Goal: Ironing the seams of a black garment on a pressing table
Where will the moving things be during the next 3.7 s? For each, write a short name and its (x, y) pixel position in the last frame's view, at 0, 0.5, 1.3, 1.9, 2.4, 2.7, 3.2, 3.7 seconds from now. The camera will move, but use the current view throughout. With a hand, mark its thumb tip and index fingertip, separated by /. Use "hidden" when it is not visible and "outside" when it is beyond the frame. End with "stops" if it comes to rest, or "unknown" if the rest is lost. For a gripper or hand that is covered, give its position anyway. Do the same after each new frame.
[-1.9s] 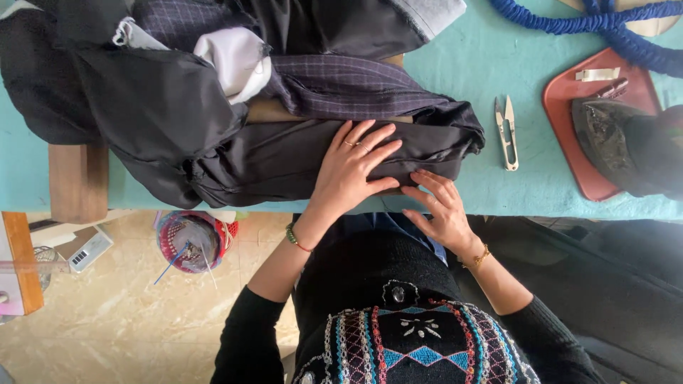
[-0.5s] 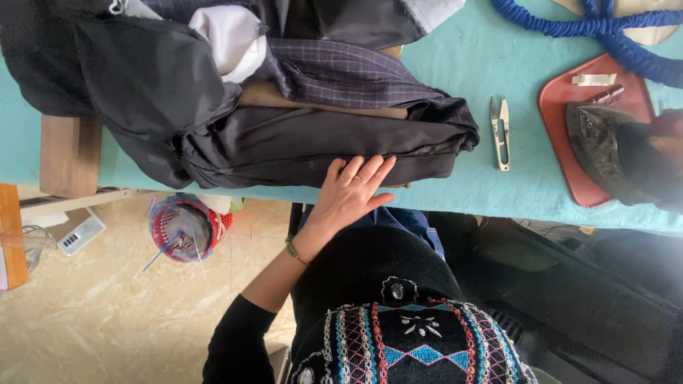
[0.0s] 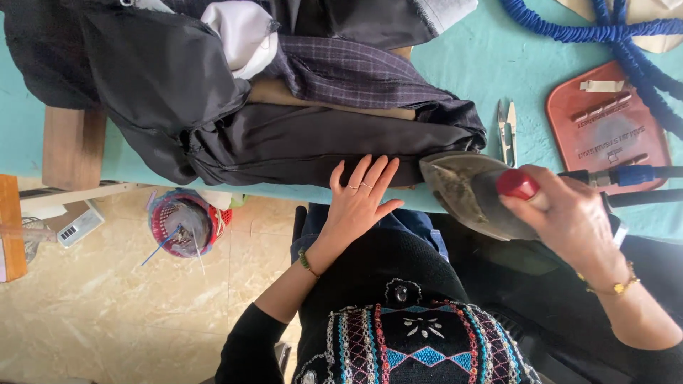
steam iron with red-tipped handle: (507, 196) (476, 191) (428, 194) (418, 191) (388, 187) (328, 183) (349, 184) (294, 161)
left hand: (405, 198)/(395, 160) (390, 202)/(382, 164) (247, 158)/(233, 137) (241, 152)/(220, 131) (235, 150)/(217, 130) (228, 151)/(213, 131) (208, 157)/(209, 132) (195, 170)/(197, 130)
right hand: (507, 199)/(522, 177) (472, 196)/(492, 169) (444, 203)/(467, 179) (438, 206)/(464, 185) (408, 202)/(439, 183) (352, 199)/(383, 183) (379, 197)/(409, 174) (286, 189)/(314, 164)

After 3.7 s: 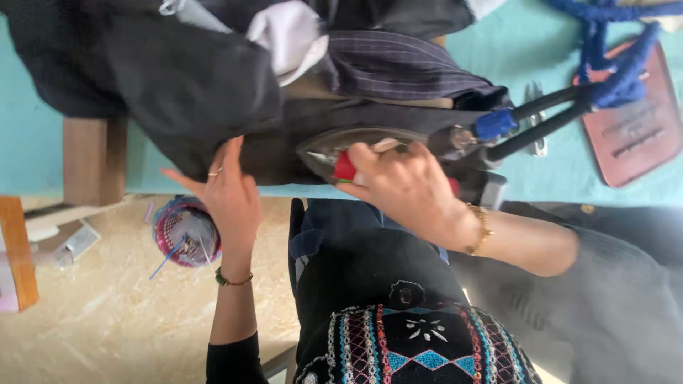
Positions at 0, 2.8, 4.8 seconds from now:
steam iron with red-tipped handle: (379, 160) (602, 97) (644, 125)
black lined garment: (256, 85) (256, 85) (382, 53)
left hand: (236, 177)/(239, 136) (201, 195)/(167, 196) outside
right hand: (337, 189)/(371, 162) (536, 101)/(550, 101) (531, 102)/(546, 99)

